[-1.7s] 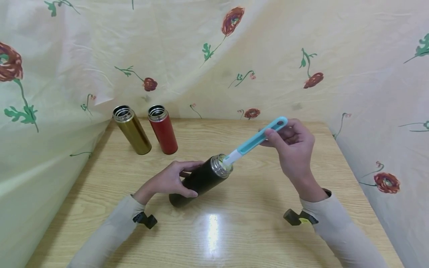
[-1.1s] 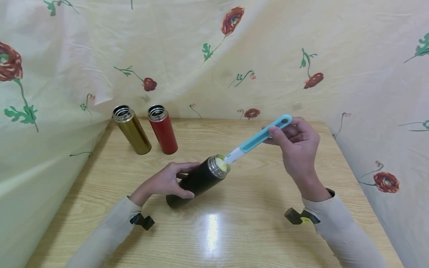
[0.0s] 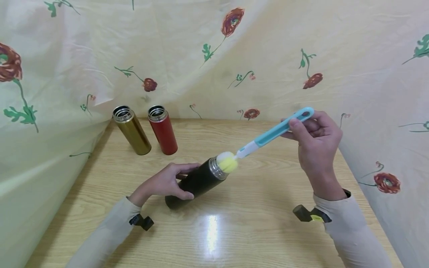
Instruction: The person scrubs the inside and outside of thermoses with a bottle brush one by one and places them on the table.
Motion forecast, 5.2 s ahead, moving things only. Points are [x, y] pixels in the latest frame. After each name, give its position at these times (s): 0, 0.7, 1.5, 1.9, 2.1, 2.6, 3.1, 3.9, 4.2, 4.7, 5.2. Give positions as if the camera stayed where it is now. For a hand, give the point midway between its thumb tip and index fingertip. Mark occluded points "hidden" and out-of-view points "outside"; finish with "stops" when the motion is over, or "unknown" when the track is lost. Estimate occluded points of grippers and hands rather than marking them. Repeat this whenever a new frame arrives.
black thermos: [197, 182] [196, 181] [196, 181] [195, 182] [193, 181] [195, 172] [198, 169] [203, 169] [205, 167] [204, 169] [203, 164]
bottle brush with yellow sponge and blue handle: [251, 147] [259, 143] [268, 139] [280, 135] [295, 129] [292, 128] [289, 124] [270, 117] [265, 116] [258, 129] [257, 150]
left hand: [205, 180] [205, 177] [204, 178] [203, 180] [200, 179] [201, 167] [204, 161] [209, 159] [209, 157] [207, 156] [203, 152]
right hand: [301, 119] [313, 115] [324, 112] [345, 106] [358, 103] [355, 105] [350, 106] [325, 108] [316, 110] [308, 121] [302, 139]

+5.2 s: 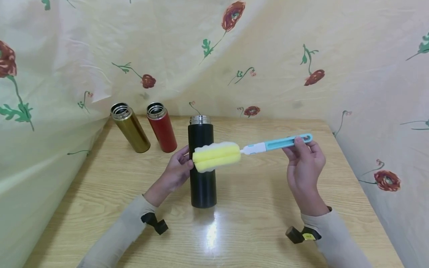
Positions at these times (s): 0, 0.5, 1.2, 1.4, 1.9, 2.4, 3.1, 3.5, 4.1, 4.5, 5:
black thermos: [202, 163] [200, 158] [202, 162] [203, 165] [206, 169] [207, 170] [207, 172] [210, 172] [210, 173] [208, 171] [206, 168]
bottle brush with yellow sponge and blue handle: [257, 148] [254, 179] [255, 165] [257, 155] [259, 133] [258, 132] [259, 134] [264, 123] [264, 127] [261, 137] [259, 161]
left hand: [203, 151] [200, 147] [202, 152] [203, 154] [208, 156] [213, 159] [211, 163] [213, 161] [213, 161] [211, 159] [209, 157]
right hand: [304, 138] [297, 161] [298, 149] [299, 142] [305, 128] [304, 126] [304, 128] [310, 119] [310, 123] [306, 133] [303, 149]

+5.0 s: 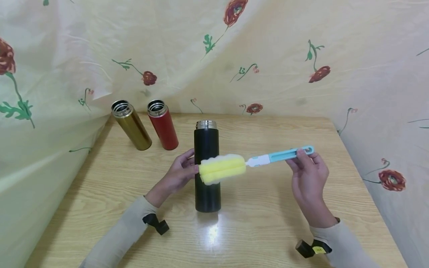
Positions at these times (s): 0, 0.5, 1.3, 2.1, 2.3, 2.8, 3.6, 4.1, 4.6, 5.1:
bottle brush with yellow sponge and blue handle: [261, 160] [260, 180] [262, 160] [257, 121] [255, 123] [254, 148] [260, 167] [262, 166] stops
right hand: [306, 149] [304, 165] [306, 147] [303, 116] [300, 118] [298, 136] [303, 151] stops

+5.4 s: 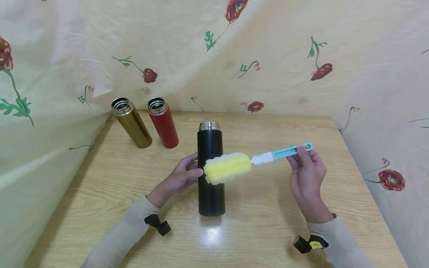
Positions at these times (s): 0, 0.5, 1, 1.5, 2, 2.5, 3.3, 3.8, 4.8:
black thermos: [211, 169] [212, 172] [212, 170] [210, 166] [208, 161] [208, 158] [209, 165] [210, 167] [207, 163]
bottle brush with yellow sponge and blue handle: [265, 158] [266, 132] [263, 121] [261, 142] [262, 169] [262, 183] [261, 154] [260, 128] [257, 138]
left hand: [214, 161] [215, 164] [214, 162] [212, 156] [211, 153] [211, 149] [211, 157] [213, 158] [209, 155]
right hand: [306, 147] [310, 126] [309, 118] [304, 135] [305, 155] [305, 165] [305, 141] [303, 122] [298, 131]

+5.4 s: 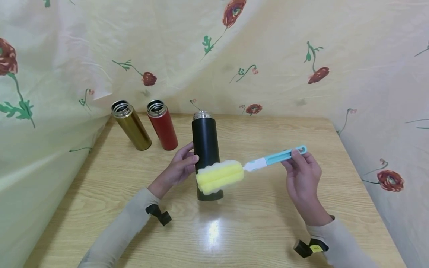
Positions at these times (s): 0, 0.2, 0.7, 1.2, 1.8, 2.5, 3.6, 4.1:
black thermos: [206, 156] [207, 152] [208, 148] [206, 146] [204, 144] [205, 145] [201, 127] [197, 124]
bottle brush with yellow sponge and blue handle: [258, 164] [260, 171] [260, 184] [252, 186] [259, 183] [259, 184] [276, 177] [278, 174]
left hand: [209, 146] [210, 144] [209, 138] [206, 137] [204, 136] [206, 136] [204, 124] [203, 123]
right hand: [300, 150] [302, 155] [306, 169] [300, 175] [310, 172] [310, 172] [331, 166] [333, 166]

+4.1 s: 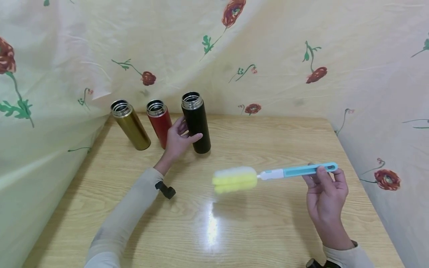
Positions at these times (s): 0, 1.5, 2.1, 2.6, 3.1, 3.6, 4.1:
bottle brush with yellow sponge and blue handle: [276, 173] [279, 171] [292, 163] [295, 157] [298, 149] [298, 151] [312, 134]
left hand: [202, 123] [201, 125] [200, 125] [200, 125] [199, 128] [195, 138] [190, 148]
right hand: [329, 166] [333, 167] [344, 164] [352, 162] stops

